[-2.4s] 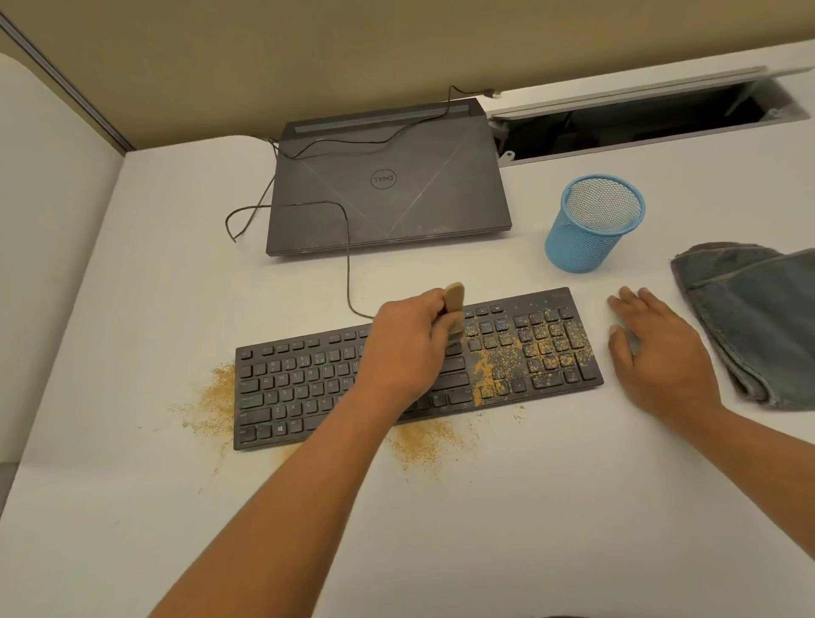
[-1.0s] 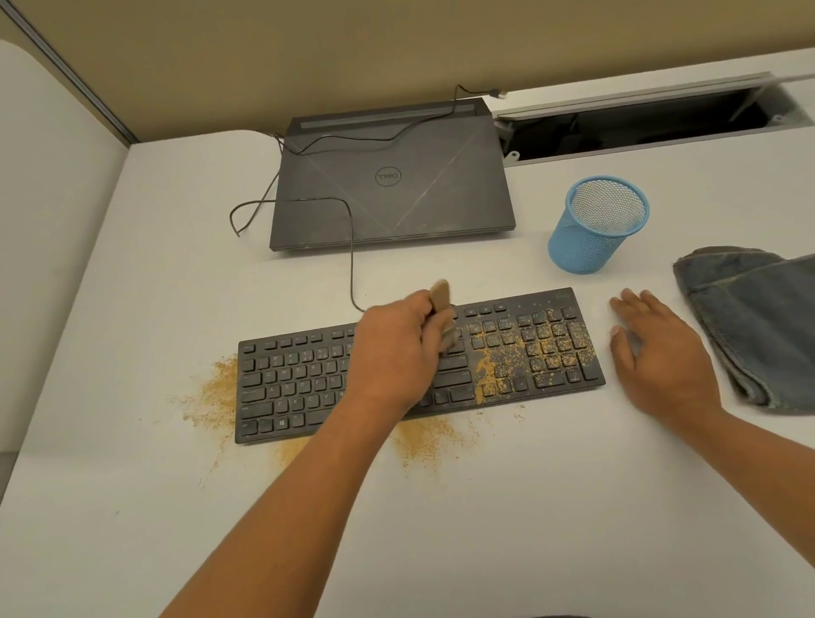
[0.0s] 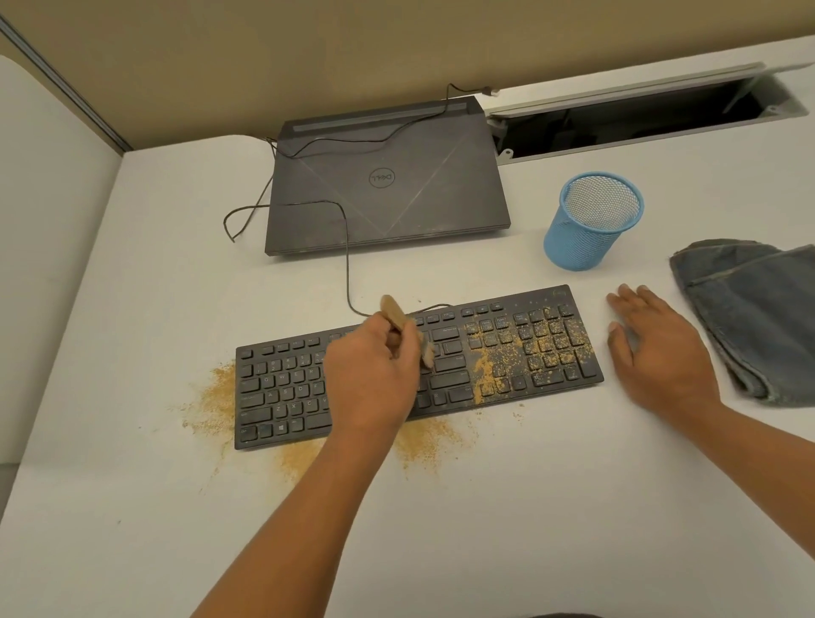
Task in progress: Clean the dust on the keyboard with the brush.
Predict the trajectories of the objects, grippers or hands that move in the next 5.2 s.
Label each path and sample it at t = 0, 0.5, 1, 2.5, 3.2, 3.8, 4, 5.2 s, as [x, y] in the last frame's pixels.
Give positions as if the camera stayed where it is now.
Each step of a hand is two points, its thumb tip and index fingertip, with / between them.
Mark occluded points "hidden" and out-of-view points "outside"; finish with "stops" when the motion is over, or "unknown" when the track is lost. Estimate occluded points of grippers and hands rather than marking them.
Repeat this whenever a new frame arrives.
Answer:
small wooden-handled brush: [407, 331] [414, 353] [389, 354] [481, 352] [476, 375] [515, 396] [520, 379] [487, 306]
left hand: [411, 315]/[412, 336] [414, 337]/[414, 348] [393, 342]/[394, 348] [489, 357]/[493, 363] [486, 376]/[481, 384] [524, 387]/[527, 370] [492, 395]/[463, 348] [410, 391]/[371, 353]
right hand: [617, 325]/[612, 298] [615, 325]/[611, 297] [616, 325]/[612, 298] [615, 326]/[611, 298] [614, 328]/[611, 302] [500, 398]/[491, 385] [517, 374]/[494, 380] [498, 287]/[494, 311]

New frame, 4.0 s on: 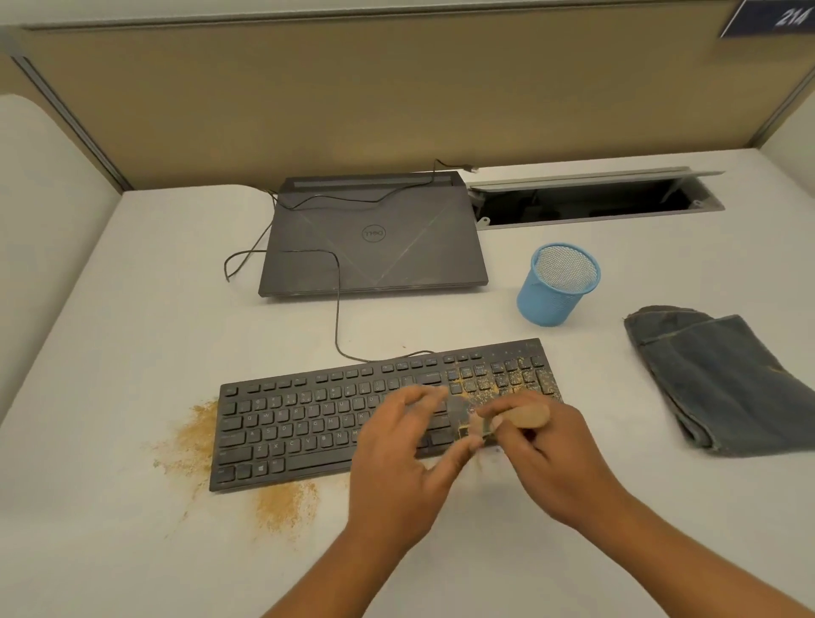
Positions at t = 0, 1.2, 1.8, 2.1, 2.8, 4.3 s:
small wooden-handled brush: [499, 420] [469, 353] [458, 359] [458, 376] [434, 376] [465, 402]
left hand: [475, 434]/[448, 390] [394, 433]/[356, 395] stops
right hand: [497, 416]/[476, 421] [480, 336]/[475, 358] [454, 339]/[466, 364] [454, 343]/[464, 375] [429, 352]/[442, 384] [459, 377]/[471, 400]

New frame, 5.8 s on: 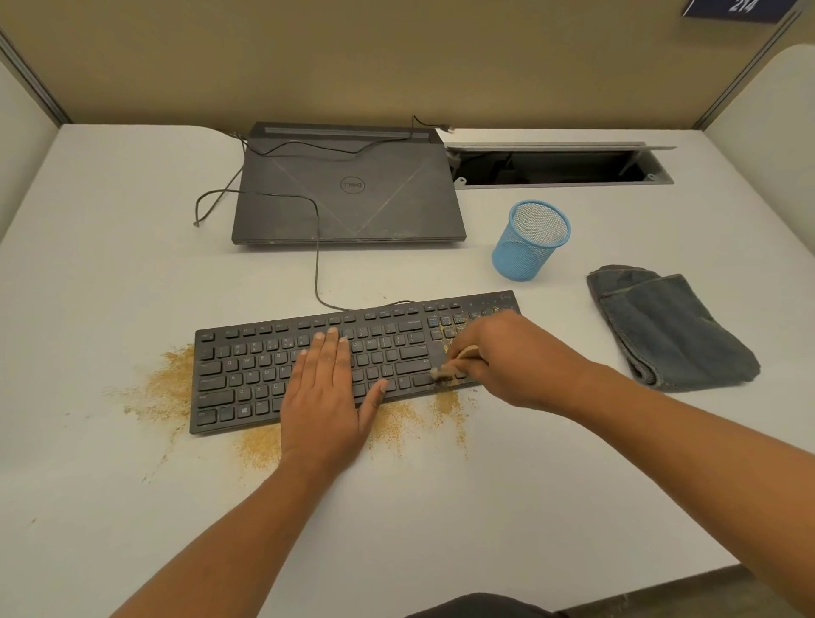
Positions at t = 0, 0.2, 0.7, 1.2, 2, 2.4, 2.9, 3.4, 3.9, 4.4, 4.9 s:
small wooden-handled brush: [456, 363] [457, 369] [471, 359] [471, 367] [466, 355] [469, 348] [460, 357] [458, 371] [451, 378] [415, 379] [470, 314]
right hand: [446, 362]/[442, 366] [447, 362]/[445, 369] [467, 343]/[469, 370] [476, 345]/[473, 370] [464, 348]/[461, 349] [468, 326]/[478, 353] [462, 330]/[476, 362] [447, 367]/[446, 373] [439, 377]/[440, 380] [407, 375]/[409, 380] [471, 292]/[468, 306]

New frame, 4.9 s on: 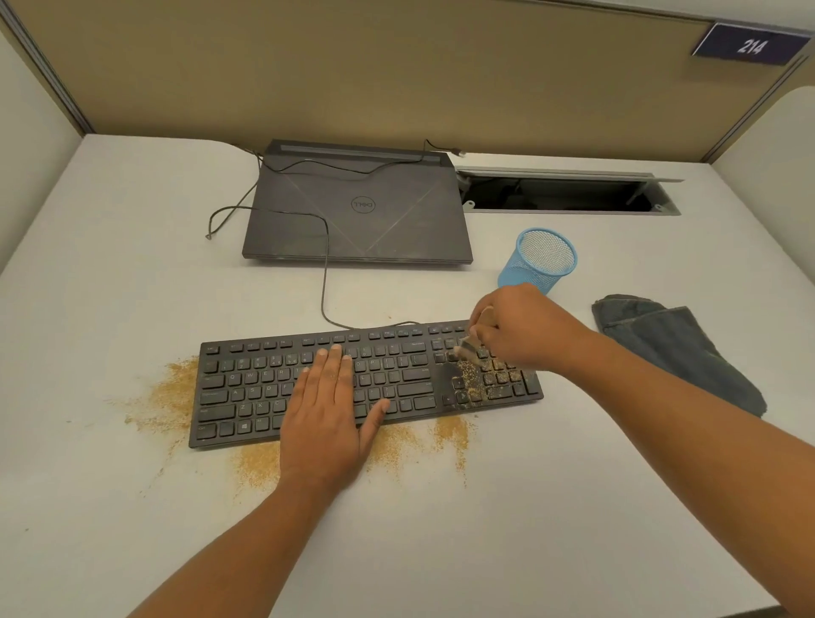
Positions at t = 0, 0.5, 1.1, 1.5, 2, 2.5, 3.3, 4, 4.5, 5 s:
small wooden-handled brush: [474, 340] [454, 315] [449, 306] [482, 325] [493, 340] [479, 321] [464, 344] [452, 339] [459, 346] [477, 357]
right hand: [476, 318]/[472, 331] [466, 294]/[457, 318] [452, 291]/[447, 297] [483, 306]/[489, 324] [498, 328]/[511, 352] [487, 305]/[484, 322] [464, 334]/[456, 338] [450, 329]/[444, 333] [460, 336]/[453, 344] [477, 339]/[488, 360]

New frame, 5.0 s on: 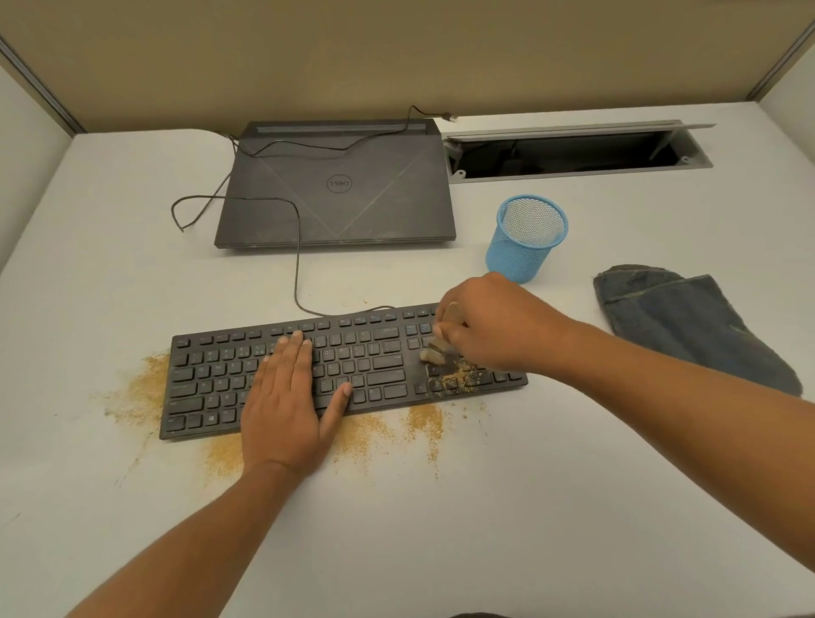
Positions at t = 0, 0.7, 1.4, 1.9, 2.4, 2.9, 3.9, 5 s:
small wooden-handled brush: [441, 344] [451, 365] [475, 368] [455, 368] [450, 360] [436, 376] [468, 362] [496, 361]
right hand: [439, 324]/[454, 346] [443, 350]/[455, 363] [476, 355]/[476, 370] [453, 361]/[463, 373] [444, 334]/[472, 372] [427, 375]/[442, 390] [459, 349]/[469, 362] [494, 351]/[497, 360]

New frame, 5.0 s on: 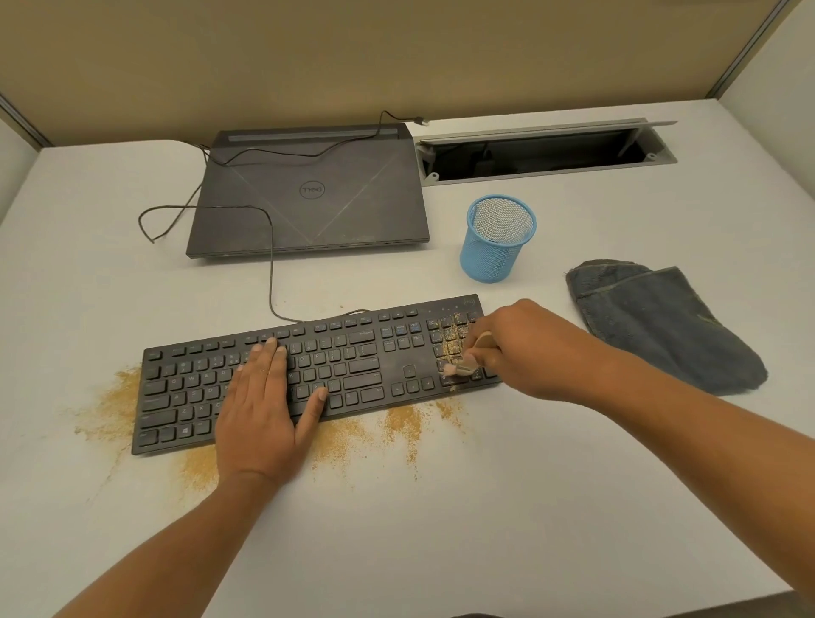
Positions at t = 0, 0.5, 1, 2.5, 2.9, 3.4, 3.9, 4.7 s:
small wooden-handled brush: [467, 359] [454, 355] [492, 354] [498, 343] [496, 334] [499, 358] [505, 348] [476, 333]
right hand: [465, 349]/[469, 358] [448, 337]/[458, 352] [504, 333]/[501, 368] [499, 330]/[501, 342] [496, 311]/[508, 332] [505, 343]/[499, 353] [514, 334]/[508, 345] [471, 316]/[469, 323]

